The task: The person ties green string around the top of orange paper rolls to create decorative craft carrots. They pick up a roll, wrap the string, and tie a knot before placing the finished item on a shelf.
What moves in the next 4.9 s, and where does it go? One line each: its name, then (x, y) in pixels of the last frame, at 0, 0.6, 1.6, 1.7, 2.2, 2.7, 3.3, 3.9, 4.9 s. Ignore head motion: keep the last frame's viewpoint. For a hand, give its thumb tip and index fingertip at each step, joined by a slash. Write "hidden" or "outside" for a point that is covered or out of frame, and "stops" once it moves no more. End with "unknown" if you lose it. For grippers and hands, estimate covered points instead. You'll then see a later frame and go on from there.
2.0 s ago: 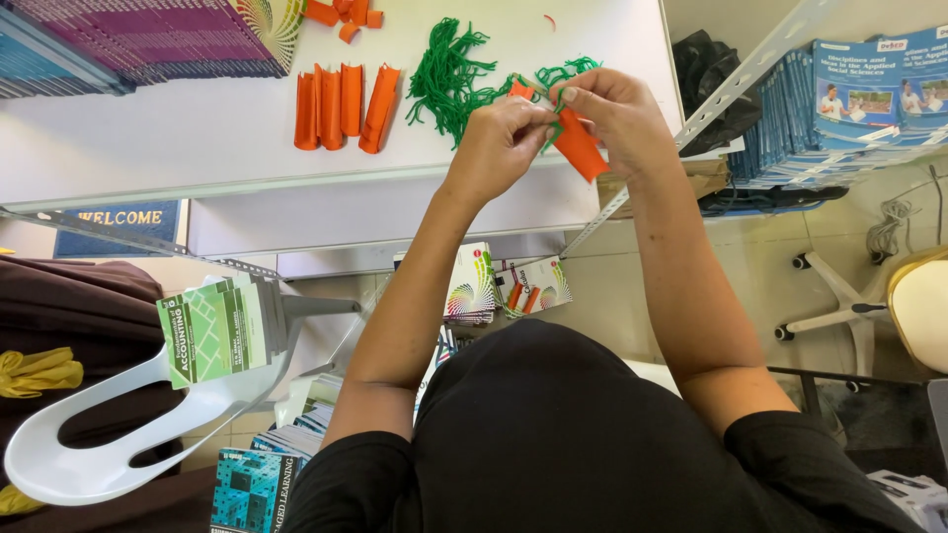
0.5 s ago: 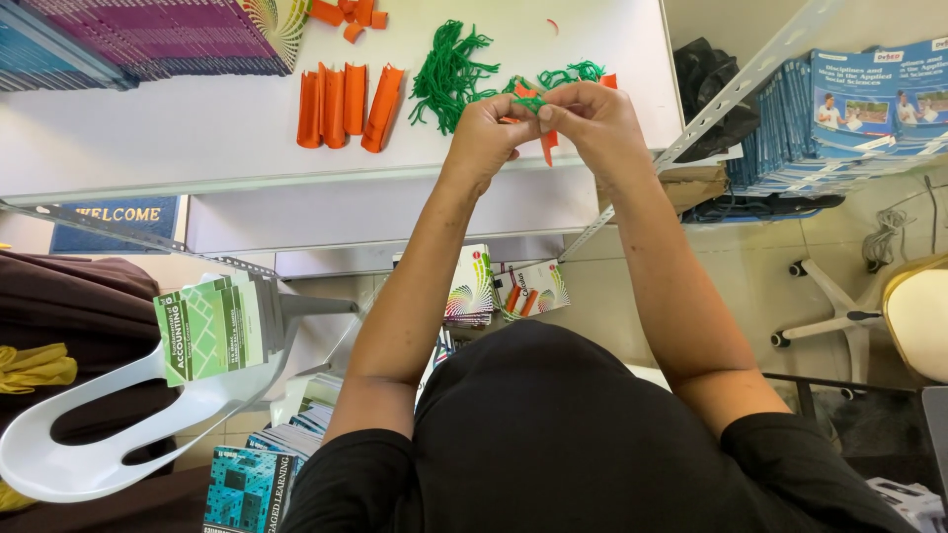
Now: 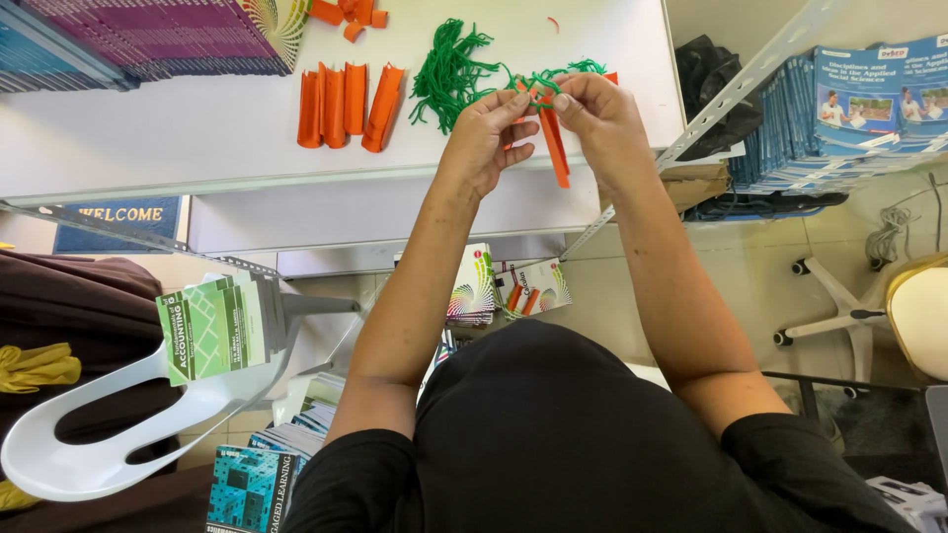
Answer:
orange paper roll with green string tie: (554, 142) (569, 135) (591, 151) (598, 154) (628, 168) (647, 182) (658, 174) (633, 114) (637, 109)
left hand: (521, 92)/(527, 101) (516, 85)/(524, 96) (575, 128)/(575, 117) (577, 124)/(578, 116) (605, 118)/(602, 96) (634, 120)/(628, 86) (638, 94)/(640, 57) (577, 109)/(560, 70) (548, 133)/(544, 116)
right hand: (558, 98)/(554, 97) (572, 121)/(558, 72) (581, 139)/(584, 122) (586, 141)/(592, 124) (613, 131)/(625, 111) (630, 151)/(644, 132) (640, 131)/(637, 132) (628, 86)/(637, 66) (555, 103)/(558, 93)

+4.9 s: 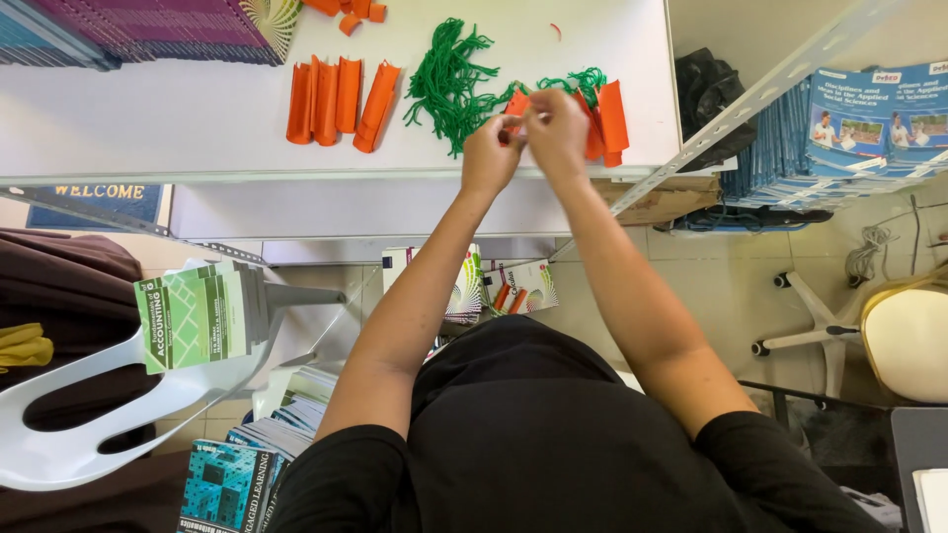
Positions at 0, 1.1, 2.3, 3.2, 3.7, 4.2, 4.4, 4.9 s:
orange paper roll with green string tie: (612, 117) (602, 114) (554, 115) (563, 131) (569, 126) (579, 131) (599, 127) (617, 127)
left hand: (524, 136)/(520, 119) (442, 109)/(437, 102) (527, 68)/(538, 91) (550, 91)/(555, 86) (549, 85)/(555, 85) (561, 82)/(566, 81) (583, 80)/(587, 80) (594, 92)/(590, 76)
right hand: (531, 106)/(534, 97) (606, 79)/(619, 75) (558, 93)/(562, 92) (559, 82)/(562, 81) (573, 80)/(572, 88) (579, 85)/(586, 81) (600, 107)/(612, 83) (620, 103)/(632, 86)

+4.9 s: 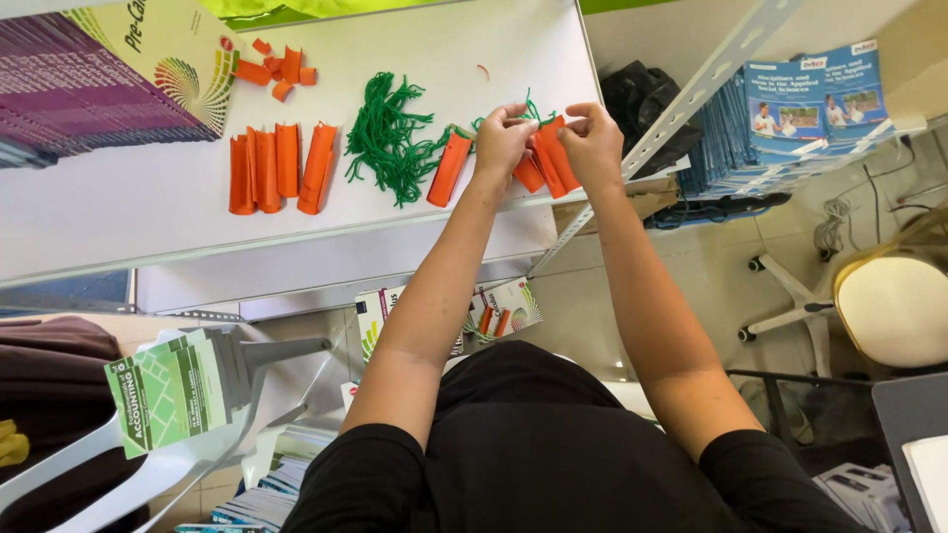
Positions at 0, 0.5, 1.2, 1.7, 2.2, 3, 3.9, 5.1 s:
green string piece: hidden hidden hidden hidden (409, 151) (414, 176) (411, 144) (444, 127)
left hand: (534, 122)/(528, 107) (457, 138)/(451, 121) (414, 174)/(405, 164) (406, 166)/(400, 159) (402, 163)/(405, 156) (391, 153)/(393, 148) (406, 157)/(403, 144) (441, 124)/(448, 120)
right hand: (560, 129)/(569, 112) (526, 135)/(533, 118) (435, 161)/(419, 149) (417, 137)/(414, 130) (419, 144)/(422, 144) (426, 188)/(426, 189) (413, 138)/(421, 138) (457, 103)/(463, 93)

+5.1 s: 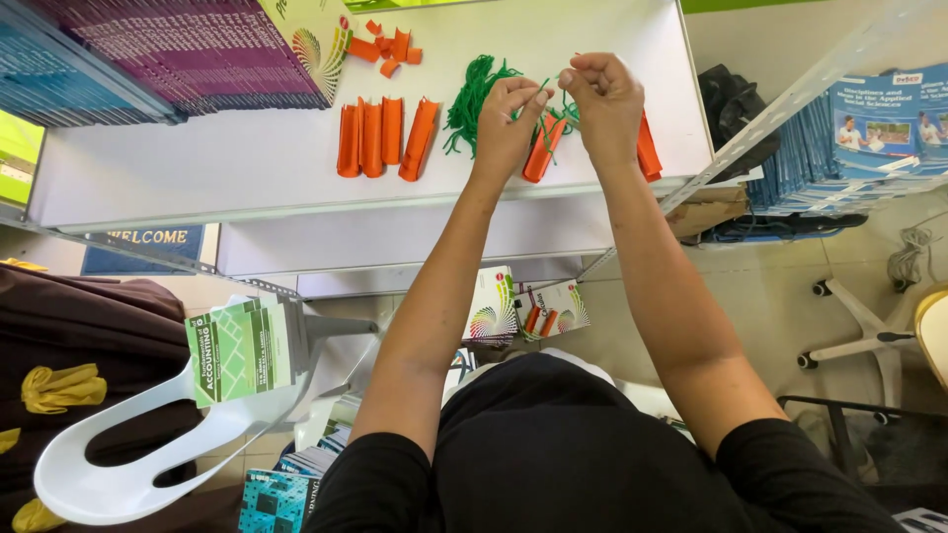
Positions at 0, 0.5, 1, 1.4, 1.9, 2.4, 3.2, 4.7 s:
green string piece: (548, 98) (568, 94) (563, 94) (571, 105) (571, 117) (582, 137) (588, 132) (561, 104)
left hand: (545, 94)/(551, 92) (563, 82)/(560, 87) (564, 83)/(560, 82) (572, 90)/(570, 92) (570, 93)/(566, 96) (567, 97)/(575, 91) (575, 96)/(575, 90) (562, 47)/(566, 59)
right hand: (566, 73)/(572, 64) (583, 54)/(581, 48) (577, 85)/(574, 76) (585, 87)/(587, 82) (591, 87)/(584, 62) (585, 103)/(582, 114) (578, 108)/(574, 117) (564, 133)/(559, 144)

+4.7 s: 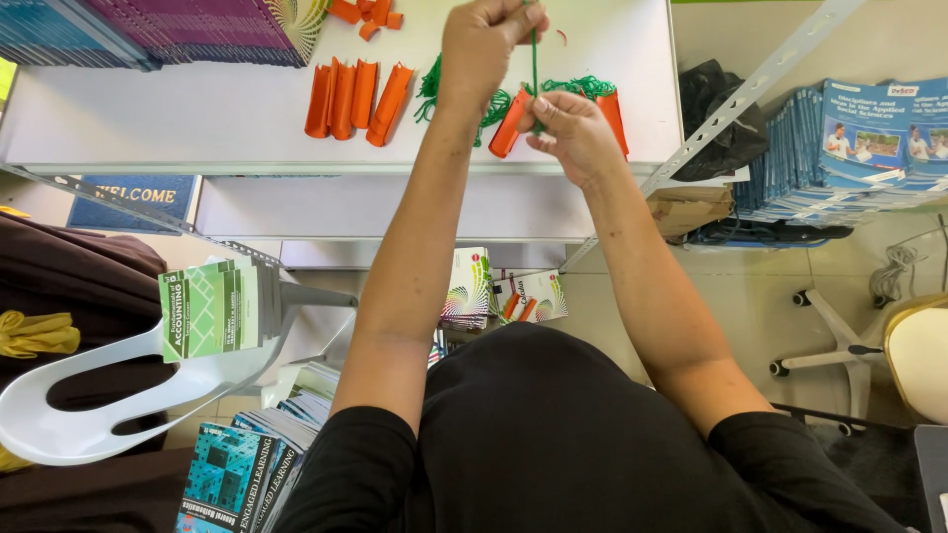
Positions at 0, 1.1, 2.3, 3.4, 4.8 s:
orange paper roll: (510, 123) (510, 123) (510, 123) (525, 115) (553, 118)
green string piece: (535, 67) (525, 79) (569, 131) (575, 139) (575, 90)
left hand: (536, 5)/(541, 18) (517, 1)/(522, 16) (557, 82)/(565, 68) (511, 95)/(515, 100) (549, 89)/(549, 77)
right hand: (538, 98)/(532, 110) (537, 132)/(534, 146) (571, 81)/(585, 93) (563, 101)/(565, 103) (563, 78)/(569, 84)

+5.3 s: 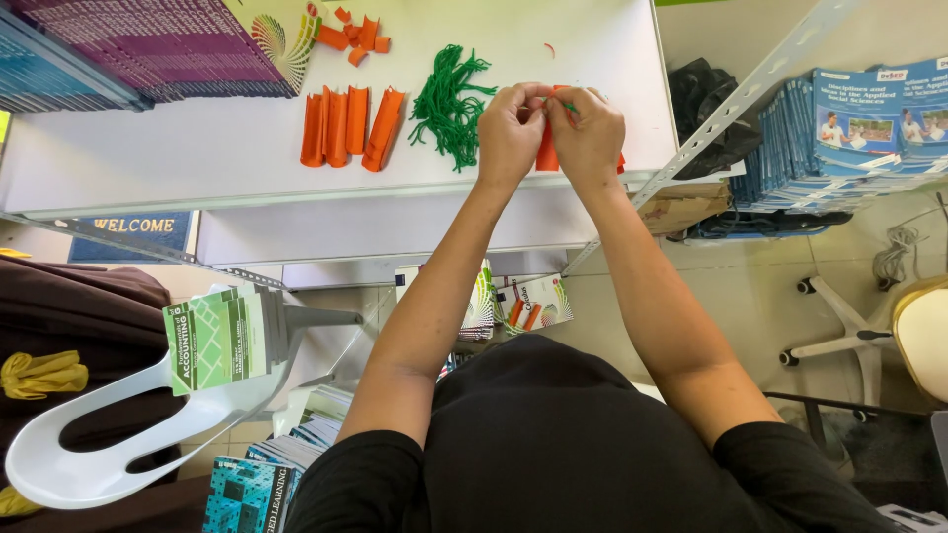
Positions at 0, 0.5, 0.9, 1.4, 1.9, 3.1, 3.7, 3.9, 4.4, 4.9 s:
orange paper roll: (548, 139) (560, 125) (550, 124) (550, 131) (547, 132) (548, 116) (549, 120) (558, 126) (563, 115) (553, 123)
green string piece: (567, 107) (564, 100) (571, 92) (541, 91) (546, 93) (527, 101) (525, 101) (528, 105) (547, 118) (548, 99)
left hand: (539, 108)/(547, 87) (542, 97)/(550, 76) (547, 99)/(549, 95) (521, 86)/(524, 88) (537, 99)/(547, 96) (529, 102)/(533, 103) (519, 95)/(523, 99) (519, 86)/(525, 90) (525, 88)/(529, 91) (543, 97)/(547, 100)
right hand: (552, 100)/(555, 96) (567, 93)/(562, 96) (562, 98)/(556, 102) (572, 90)/(565, 101) (564, 91)/(561, 102) (554, 127)/(550, 118) (566, 132)/(554, 126) (570, 128)/(553, 121) (565, 132)/(554, 117) (562, 114)/(564, 125)

